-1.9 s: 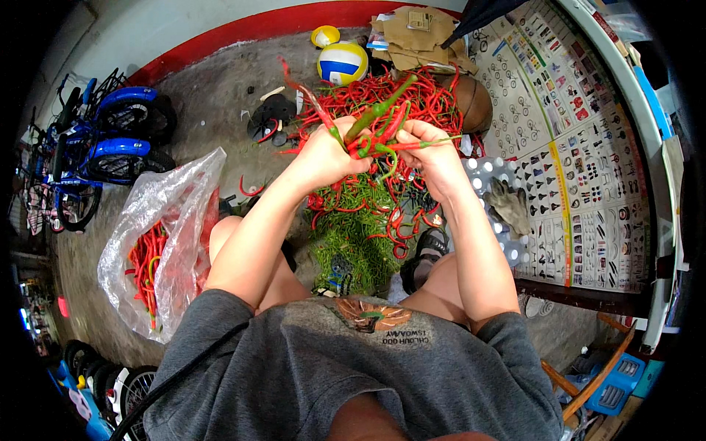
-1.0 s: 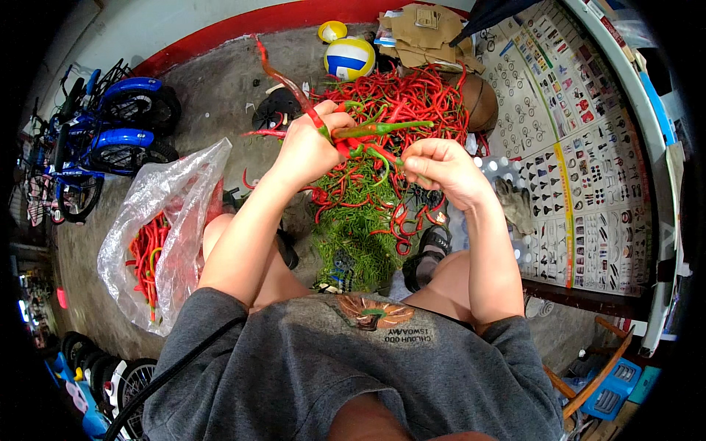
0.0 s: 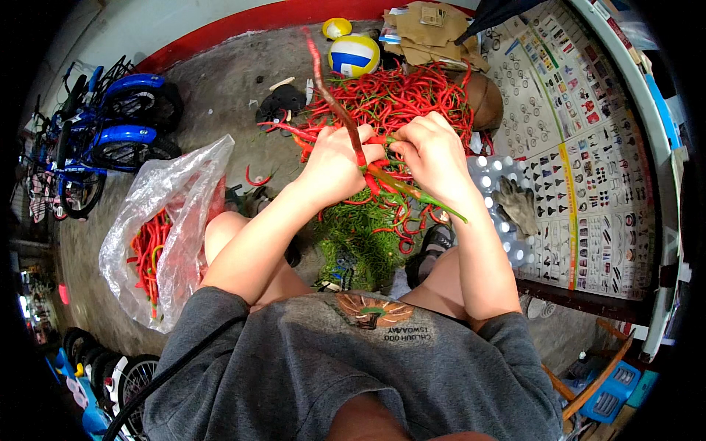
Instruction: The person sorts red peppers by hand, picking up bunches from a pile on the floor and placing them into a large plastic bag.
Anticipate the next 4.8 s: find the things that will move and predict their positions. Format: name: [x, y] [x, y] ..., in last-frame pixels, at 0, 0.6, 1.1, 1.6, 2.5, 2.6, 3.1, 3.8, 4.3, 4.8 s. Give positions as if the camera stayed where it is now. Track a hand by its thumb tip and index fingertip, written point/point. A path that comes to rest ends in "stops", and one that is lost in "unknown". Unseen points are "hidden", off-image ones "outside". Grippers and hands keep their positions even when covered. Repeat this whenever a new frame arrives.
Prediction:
bunch of red chili peppers: [366, 165] [358, 174] [359, 168] [366, 177] [371, 161] [369, 166] [377, 161] [369, 162] [373, 157] [371, 150]
left hand: [364, 168]/[374, 154] [360, 177]/[370, 163] [363, 170]/[371, 158] [373, 192]/[380, 180] [390, 186]/[398, 163] [390, 185]/[399, 165] [380, 184]/[390, 166] [385, 174]/[391, 151] [382, 177]/[390, 148] [392, 170]/[392, 142]
right hand: [395, 146]/[402, 139] [394, 158]/[394, 163] [389, 174]/[390, 171] [401, 140]/[399, 128] [407, 158]/[408, 152] [406, 157]/[407, 152] [408, 166]/[404, 159] [412, 154]/[401, 153] [416, 164]/[412, 151] [429, 134]/[420, 136]

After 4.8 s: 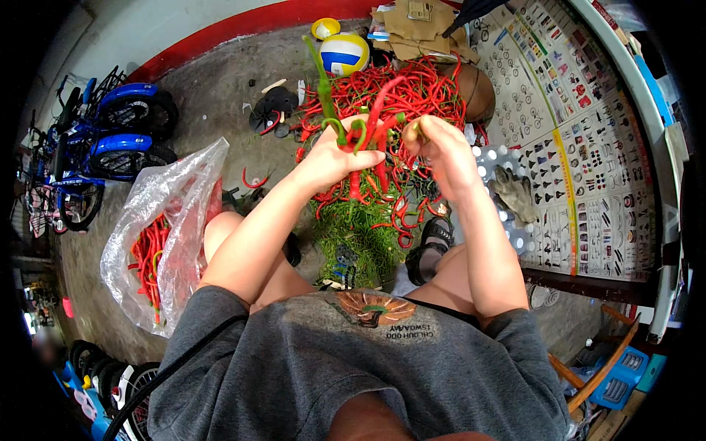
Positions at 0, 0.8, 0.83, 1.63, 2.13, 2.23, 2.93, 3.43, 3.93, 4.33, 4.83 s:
bunch of red chili peppers: [362, 143] [362, 153] [363, 153] [349, 139] [365, 161] [357, 151] [358, 133] [372, 138] [360, 138] [370, 141] [354, 142]
left hand: [383, 162]/[383, 134] [378, 168]/[385, 150] [378, 168]/[384, 150] [366, 152]/[368, 134] [385, 183]/[384, 164] [378, 170]/[381, 150] [378, 146]/[377, 124] [373, 155]/[372, 139] [386, 147]/[383, 126] [370, 159]/[367, 141] [352, 144]/[350, 127]
right hand: [419, 124]/[410, 127] [412, 125]/[410, 121] [418, 120]/[415, 117] [421, 149]/[425, 143] [431, 118]/[433, 128] [431, 119]/[431, 127] [398, 143]/[400, 136] [398, 146]/[397, 136] [422, 121]/[410, 124] [412, 122]/[412, 116] [423, 124]/[413, 143]

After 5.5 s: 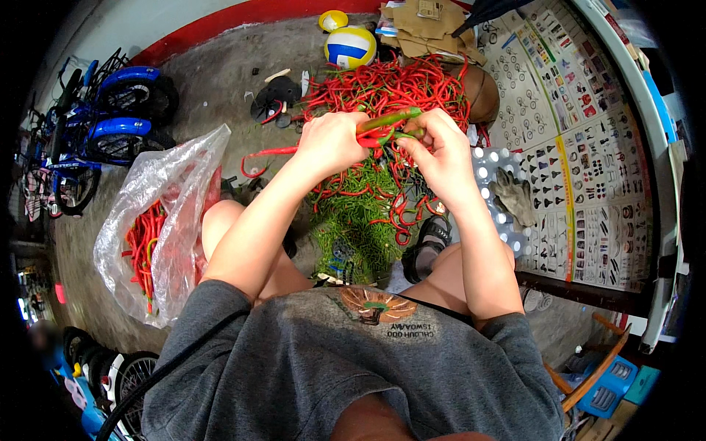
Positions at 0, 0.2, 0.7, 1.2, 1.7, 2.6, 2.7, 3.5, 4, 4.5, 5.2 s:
bunch of red chili peppers: [366, 135] [367, 139] [362, 135] [367, 135] [352, 128] [345, 116] [337, 107] [325, 110] [324, 104] [326, 104] [135, 147]
left hand: [366, 147]/[365, 129] [367, 152]/[368, 135] [362, 152]/[361, 130] [374, 155]/[371, 136] [345, 124]/[348, 112] [362, 114]/[359, 99] [354, 98]/[351, 93] [326, 83]/[330, 82] [310, 72]/[326, 70] [320, 77]/[337, 78] [132, 119]/[141, 98]
right hand: [402, 144]/[410, 132] [399, 155]/[403, 143] [398, 147]/[399, 142] [396, 142]/[400, 140] [390, 140]/[395, 138] [392, 135]/[379, 131] [414, 137]/[400, 127] [380, 153]/[377, 146] [411, 137]/[412, 133] [386, 190]/[388, 186] [471, 97]/[444, 80]

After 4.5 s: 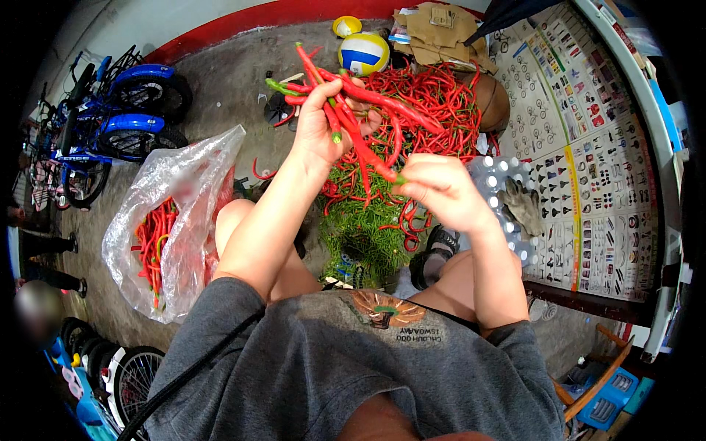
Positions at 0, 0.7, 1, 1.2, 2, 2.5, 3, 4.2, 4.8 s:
bunch of red chili peppers: [344, 108] [154, 140] [152, 247] [140, 227] [144, 248] hidden hidden hidden hidden
left hand: [339, 82]/[355, 84] [154, 111]/[163, 92] [156, 268]/[154, 257] [144, 229]/[137, 222] [154, 266]/[142, 233] [150, 223]/[140, 222] [142, 238]/[143, 234] [283, 165]/[288, 154] [323, 220]/[324, 205]
right hand: [401, 194]/[403, 191] [485, 106]/[459, 89] [408, 128]/[402, 116] [404, 126]/[398, 118] [405, 135]/[401, 130] [403, 137]/[401, 132] [405, 136]/[403, 133] [355, 169]/[355, 140] [381, 173]/[373, 191]

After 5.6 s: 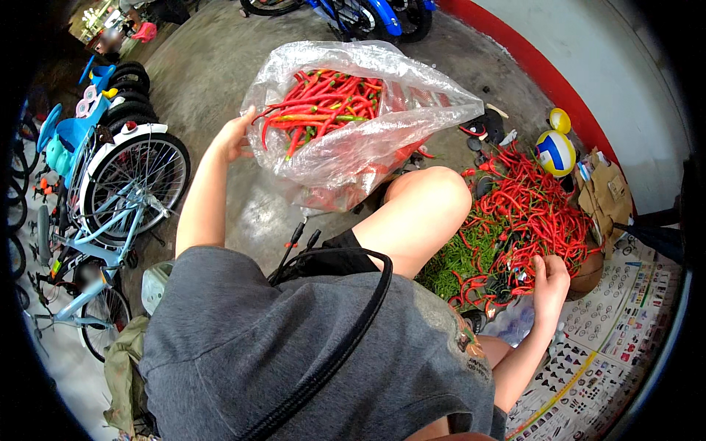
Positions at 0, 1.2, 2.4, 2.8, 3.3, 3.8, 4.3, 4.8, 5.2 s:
clear plastic bag: [347, 121] [324, 86] stops
bunch of red chili peppers: hidden hidden [484, 284] [490, 284] [489, 268] [540, 259] [577, 272] [560, 244] [553, 238]
left hand: [256, 109]/[259, 122] [528, 198]/[537, 176] [483, 194]/[497, 178] [480, 191]/[498, 177] [480, 192]/[498, 179] [513, 206]/[521, 191] [552, 276]/[583, 232] [554, 228]/[557, 225] [567, 225]/[567, 231]
right hand: [537, 260]/[543, 267] [533, 306]/[534, 308] [477, 286]/[492, 296] [482, 284]/[492, 286] [481, 264]/[487, 265] [545, 251]/[548, 251] [581, 266]/[582, 261] [583, 262]/[585, 255] [560, 252]/[576, 239]

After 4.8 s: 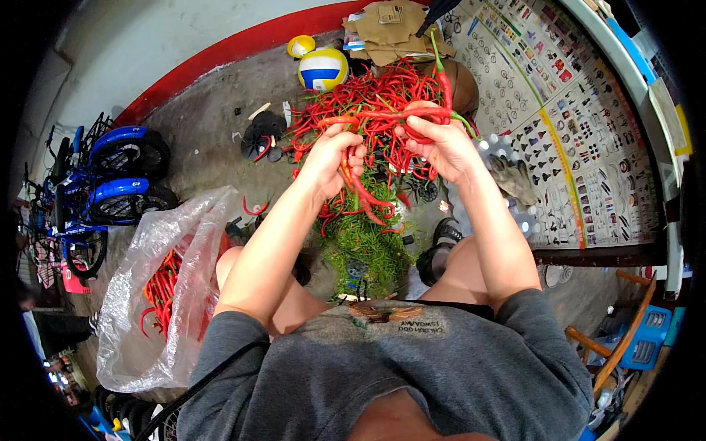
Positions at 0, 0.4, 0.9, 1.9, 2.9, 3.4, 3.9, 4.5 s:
bunch of red chili peppers: [381, 138] [368, 146] [361, 162] [359, 149] [334, 126] [356, 125] [371, 142] [372, 161]
left hand: [359, 139]/[359, 132] [360, 125]/[369, 124] [370, 134]/[375, 123] [359, 129]/[364, 122] [356, 117]/[336, 104] [381, 131]/[367, 108] [395, 160]/[384, 129] [391, 174]/[374, 138]
right hand: [412, 118]/[408, 110] [389, 142]/[381, 119] [375, 158]/[361, 109] [388, 143]/[379, 106] [376, 171]/[377, 165] [401, 123]/[398, 120] [392, 128]/[389, 129] [399, 142]/[391, 145]

